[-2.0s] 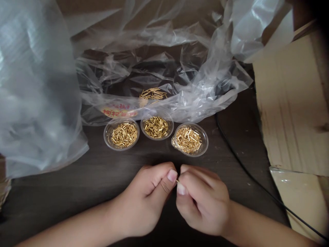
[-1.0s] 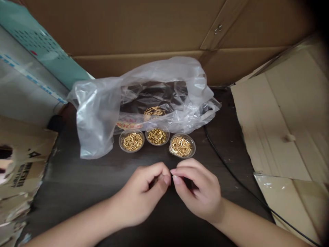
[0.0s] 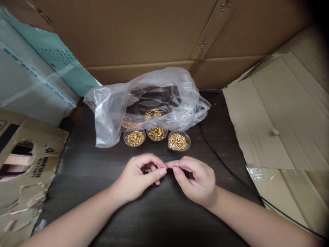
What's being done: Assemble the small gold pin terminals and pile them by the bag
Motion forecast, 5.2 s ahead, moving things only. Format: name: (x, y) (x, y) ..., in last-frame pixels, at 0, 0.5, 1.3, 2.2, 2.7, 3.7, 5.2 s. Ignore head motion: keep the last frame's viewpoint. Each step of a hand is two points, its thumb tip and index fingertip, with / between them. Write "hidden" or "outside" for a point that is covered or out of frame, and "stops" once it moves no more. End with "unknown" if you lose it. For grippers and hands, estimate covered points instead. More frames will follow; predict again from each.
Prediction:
left hand: (168, 172)/(165, 171) (167, 172)/(166, 177) (165, 170)/(165, 177) (164, 169)/(165, 179) (164, 171)/(165, 180) (165, 171)/(165, 182) (163, 170)/(167, 176)
right hand: (174, 168)/(173, 167) (170, 173)/(164, 171) (172, 170)/(175, 179) (169, 170)/(174, 179) (169, 171)/(173, 179) (167, 172)/(175, 185) (172, 167)/(172, 177)

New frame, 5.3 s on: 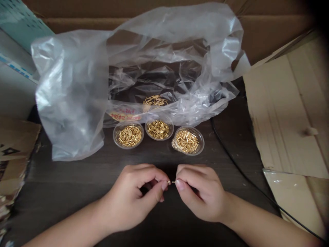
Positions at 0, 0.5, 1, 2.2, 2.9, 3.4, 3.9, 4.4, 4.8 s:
thin gold pin: (174, 182) (171, 183) (170, 184) (178, 182) (178, 182) (178, 182) (177, 181) (180, 185) (182, 188)
left hand: (165, 183)/(170, 191) (166, 184)/(168, 195) (164, 186)/(167, 198) (178, 178)/(172, 199) (178, 179)/(171, 200) (176, 177)/(171, 198) (176, 176)/(170, 198) (183, 184)/(181, 207) (179, 180)/(175, 199)
right hand: (177, 181)/(183, 196) (173, 182)/(189, 194) (172, 183)/(188, 195) (178, 180)/(196, 193) (180, 181)/(195, 194) (180, 181)/(182, 197) (177, 181)/(181, 195) (177, 194)/(192, 200) (184, 188)/(183, 197)

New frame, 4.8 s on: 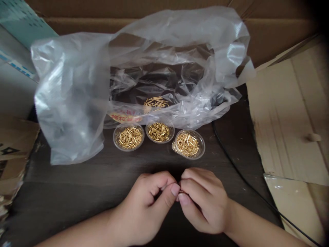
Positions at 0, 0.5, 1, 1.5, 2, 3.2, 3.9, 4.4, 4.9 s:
left hand: (179, 184)/(174, 204) (177, 181)/(172, 206) (179, 183)/(168, 208) (176, 186)/(171, 210) (176, 184)/(169, 205) (178, 187)/(174, 208) (178, 185)/(173, 207) (177, 185)/(172, 207) (177, 183)/(173, 204)
right hand: (184, 192)/(183, 201) (182, 193)/(182, 206) (183, 194)/(181, 208) (183, 192)/(186, 209) (182, 195)/(188, 209) (188, 192)/(192, 208) (185, 189)/(187, 205) (182, 187)/(186, 204) (181, 189)/(185, 203)

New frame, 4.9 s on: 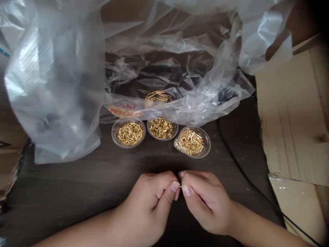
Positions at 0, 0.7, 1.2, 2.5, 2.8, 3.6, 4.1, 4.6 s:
thin gold pin: (181, 187) (180, 187) (182, 185) (182, 188) (183, 187) hidden hidden (175, 190)
left hand: (179, 182)/(174, 205) (179, 183)/(172, 206) (176, 178)/(171, 203) (178, 182)/(172, 206) (179, 184)/(173, 207) (166, 191)/(166, 196) (172, 192)/(157, 207) (168, 184)/(158, 200)
right hand: (183, 188)/(186, 203) (183, 188)/(186, 204) (182, 194)/(181, 199) (184, 189)/(181, 204) (182, 190)/(181, 203) (179, 191)/(191, 210) (178, 194)/(185, 215) (178, 193)/(189, 211)

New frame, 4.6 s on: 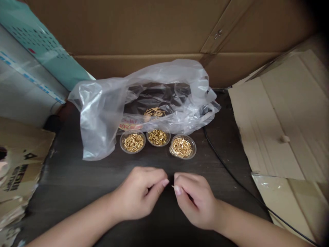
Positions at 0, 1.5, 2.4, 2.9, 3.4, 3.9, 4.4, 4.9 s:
left hand: (167, 182)/(160, 196) (170, 189)/(178, 189) (167, 190)/(173, 193) (168, 186)/(172, 194) (167, 187)/(171, 196) (166, 186)/(169, 194) (166, 186)/(165, 197) (164, 187)/(163, 198)
right hand: (175, 188)/(185, 202) (187, 180)/(183, 189) (179, 182)/(174, 184) (181, 186)/(177, 187) (177, 180)/(173, 182) (177, 186)/(178, 193) (173, 183)/(179, 193) (173, 183)/(178, 191)

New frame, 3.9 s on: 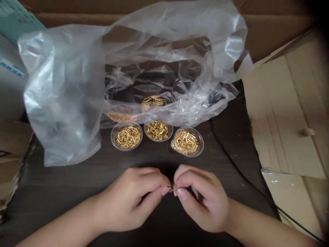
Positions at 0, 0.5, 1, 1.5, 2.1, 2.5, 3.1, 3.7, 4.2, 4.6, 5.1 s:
left hand: (166, 189)/(169, 198) (165, 188)/(164, 202) (163, 189)/(162, 203) (161, 191)/(159, 204) (161, 193)/(160, 203) (164, 193)/(164, 200) (165, 196)/(167, 197) (163, 189)/(166, 193) (161, 184)/(171, 185) (161, 188)/(166, 194) (161, 188)/(164, 196)
right hand: (178, 189)/(180, 198) (174, 186)/(181, 197) (173, 184)/(180, 195) (173, 186)/(179, 195) (171, 187)/(179, 195) (169, 189)/(182, 200) (164, 203)/(193, 204) (172, 187)/(178, 196) (181, 186)/(188, 194) stops

